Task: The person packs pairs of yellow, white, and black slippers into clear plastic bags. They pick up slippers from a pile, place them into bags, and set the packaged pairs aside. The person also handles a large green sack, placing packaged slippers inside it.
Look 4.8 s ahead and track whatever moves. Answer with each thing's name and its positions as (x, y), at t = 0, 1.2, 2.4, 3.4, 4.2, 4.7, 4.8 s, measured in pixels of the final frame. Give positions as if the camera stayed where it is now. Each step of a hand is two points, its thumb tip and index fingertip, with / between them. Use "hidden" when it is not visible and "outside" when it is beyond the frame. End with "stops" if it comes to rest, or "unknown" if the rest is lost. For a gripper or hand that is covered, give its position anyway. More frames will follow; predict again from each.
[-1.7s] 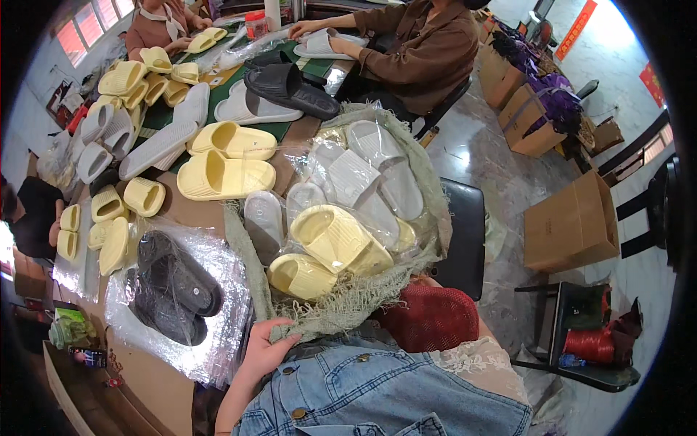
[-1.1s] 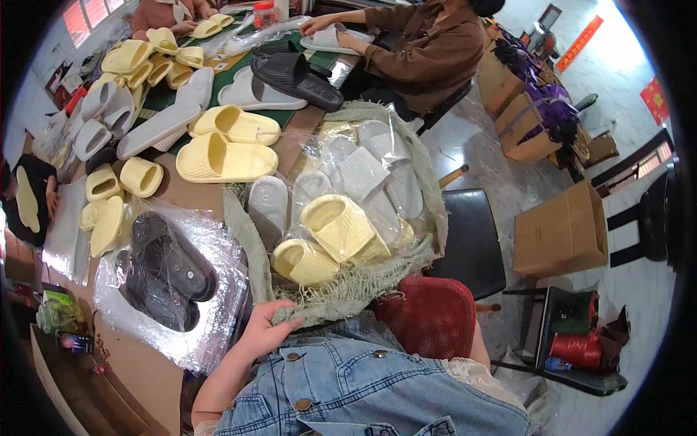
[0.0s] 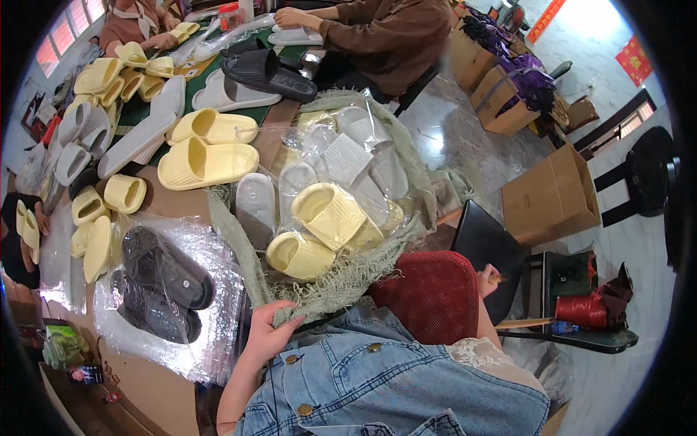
green woven sack full of packaged slippers: (325, 205) (329, 206) (333, 203) (330, 178) (344, 193) stops
black stool with wooden poles: (492, 256) (507, 246) stops
left hand: (300, 320)/(296, 308) (286, 300)/(263, 279) (212, 287)/(198, 266) (332, 237)/(316, 189) (329, 218)/(340, 204) (325, 225)/(336, 209) (325, 225)/(337, 209)
right hand: (490, 264)/(488, 266) (352, 118)/(349, 116) (468, 166)/(472, 167) (358, 191)/(352, 189) (462, 207)/(465, 200) (455, 209)/(455, 204) (455, 210)/(455, 205)

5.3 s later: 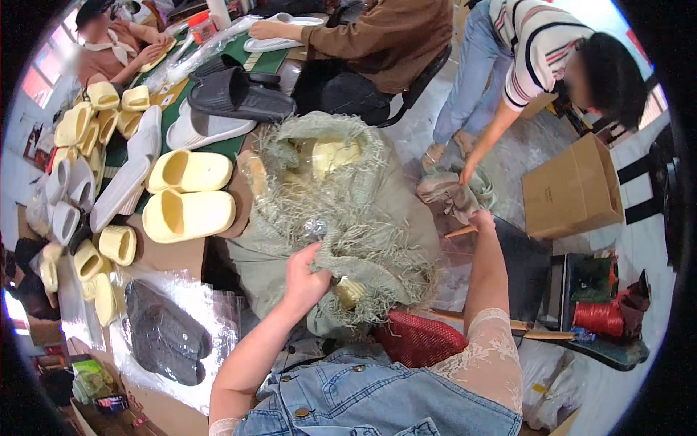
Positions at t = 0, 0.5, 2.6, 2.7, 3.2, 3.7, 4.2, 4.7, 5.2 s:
green woven sack full of packaged slippers: (332, 223) (329, 222) (348, 193) stops
empty green woven sack with tape patch: (455, 191) (465, 199) (496, 246) (499, 247) (385, 268) (191, 357) (207, 338) (303, 301) (322, 270)
left hand: (325, 269)/(331, 244) (334, 263)/(337, 240) (342, 270)/(332, 246) (349, 274)/(339, 250) (368, 313)/(357, 271) (211, 316)/(215, 279) (167, 354)/(167, 324) (285, 327)/(290, 291) (311, 318)/(293, 297)
right hand: (470, 222)/(474, 214) (494, 199)/(523, 179) (526, 211)/(529, 215) (530, 214)/(533, 217) (400, 224)/(408, 209) (293, 298)/(262, 262) (355, 252)/(356, 239) (488, 64)/(480, 51) (479, 22)/outside

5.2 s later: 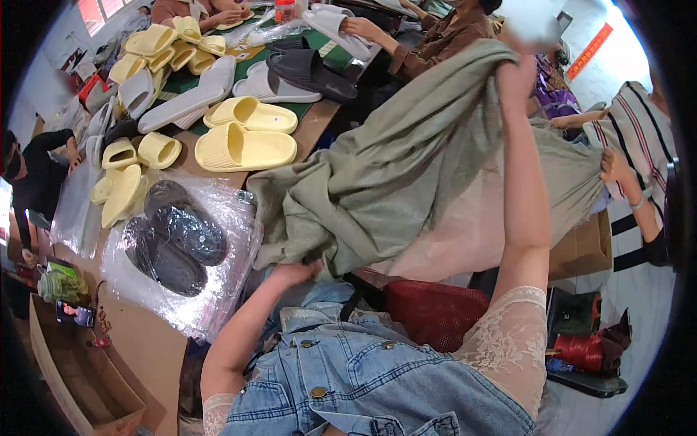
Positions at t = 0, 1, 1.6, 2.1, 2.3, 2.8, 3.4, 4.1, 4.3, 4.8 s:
empty green woven sack with tape patch: (376, 180) (331, 224) (325, 221) (319, 219) (317, 216) (287, 234) (415, 177) (314, 178) (316, 196) (309, 210)
black stool with wooden poles: hidden (520, 287) (508, 287) (472, 263) (461, 256) (441, 249) stops
left hand: (324, 267)/(309, 248) (242, 236)/(256, 230) (261, 231)/(271, 227) (266, 231)/(275, 226) (267, 229)/(275, 223) (210, 262)/(226, 235) (388, 242)/(353, 193) (285, 171)/(288, 150) (277, 158)/(280, 144) (224, 141)/(246, 130)
right hand: (501, 55)/(502, 38) (491, 302)/(506, 306) (518, 267)/(513, 272) (485, 189)/(484, 191) (470, 181)/(470, 189) (381, 203)/(378, 175) (467, 99)/(446, 101) (336, 123)/(318, 129) (330, 195)/(320, 185) (316, 175)/(305, 168)

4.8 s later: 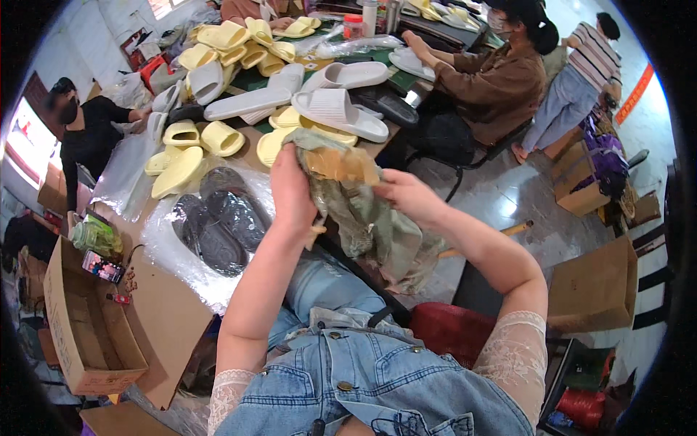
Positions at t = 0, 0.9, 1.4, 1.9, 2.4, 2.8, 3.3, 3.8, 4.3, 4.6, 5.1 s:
empty green woven sack with tape patch: (365, 213) (351, 233) (301, 268) (301, 268) (301, 268) (301, 268) (301, 268) (301, 268) (301, 268) (330, 262) (357, 218)
stack of clear plastic bags with black slippers: (215, 227) (215, 227) (224, 237) (228, 236) (231, 244) (235, 249) (243, 246) (242, 233) (219, 243) stops
left hand: (293, 141)/(315, 135) (318, 228)/(313, 217) (219, 313)/(237, 302) (211, 306)/(226, 293) (216, 314)/(231, 303) (215, 320)/(229, 309) (258, 315)/(273, 310) (260, 278)/(290, 276) (237, 314)/(257, 309) (313, 306)/(302, 285) (310, 187)/(306, 186)
right hand: (372, 188)/(362, 180) (398, 168)/(396, 166) (295, 196)/(285, 208) (291, 192)/(284, 200) (300, 199)/(292, 207) (301, 208)/(293, 215) (309, 200)/(305, 214) (332, 214)/(335, 219) (274, 250)/(287, 250) (371, 242)/(365, 233) (353, 190)/(348, 188)

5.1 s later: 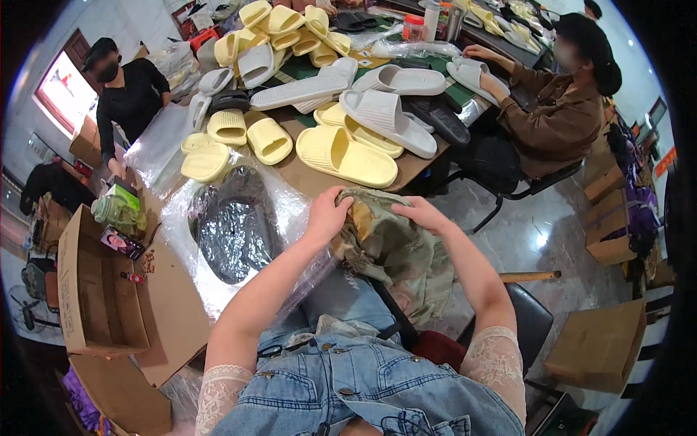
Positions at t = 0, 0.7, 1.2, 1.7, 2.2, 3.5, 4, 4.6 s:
empty green woven sack with tape patch: (392, 245) (390, 233) (388, 233) (402, 243) (403, 235) (398, 249) (402, 254) (401, 248)
black stool with wooden poles: (523, 322) (523, 322) (523, 322) (523, 322) (523, 322) (523, 322) (523, 322) (504, 323)
left hand: (350, 199)/(346, 196) (361, 185)/(354, 185) (353, 176)/(342, 172) (379, 264)/(379, 254) (408, 297)/(415, 292) (384, 304)/(396, 290) (388, 304)/(400, 298) (405, 288)/(415, 272)
right hand: (393, 208)/(389, 204) (402, 153)/(389, 151) (388, 160)/(386, 155) (447, 335)/(454, 331) (388, 274)/(412, 267) (460, 258)/(455, 260) (452, 387)/(449, 396) (439, 354)/(439, 351)

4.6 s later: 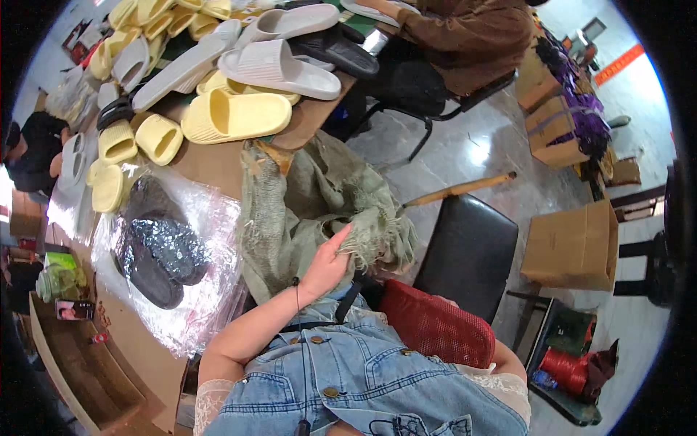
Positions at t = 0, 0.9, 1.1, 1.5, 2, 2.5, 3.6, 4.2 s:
empty green woven sack with tape patch: (321, 213) (320, 214) (328, 214) (339, 229) (390, 209) (377, 202) (382, 194) (381, 184)
black stool with wooden poles: (468, 256) (456, 233) stops
left hand: (346, 247)/(352, 226) (362, 260)/(371, 231) (379, 277)/(398, 241) (379, 310)/(410, 276) (459, 312)/(462, 296) (464, 302)/(434, 304) (446, 287)/(451, 262) (398, 272)/(403, 248)
right hand: (411, 297)/(410, 293) (420, 249)/(414, 248) (379, 201)/(391, 175) (421, 155)/(422, 156) (536, 163)/(532, 162) (488, 153)/(480, 150) (474, 200)/(472, 195) (443, 217)/(450, 201)

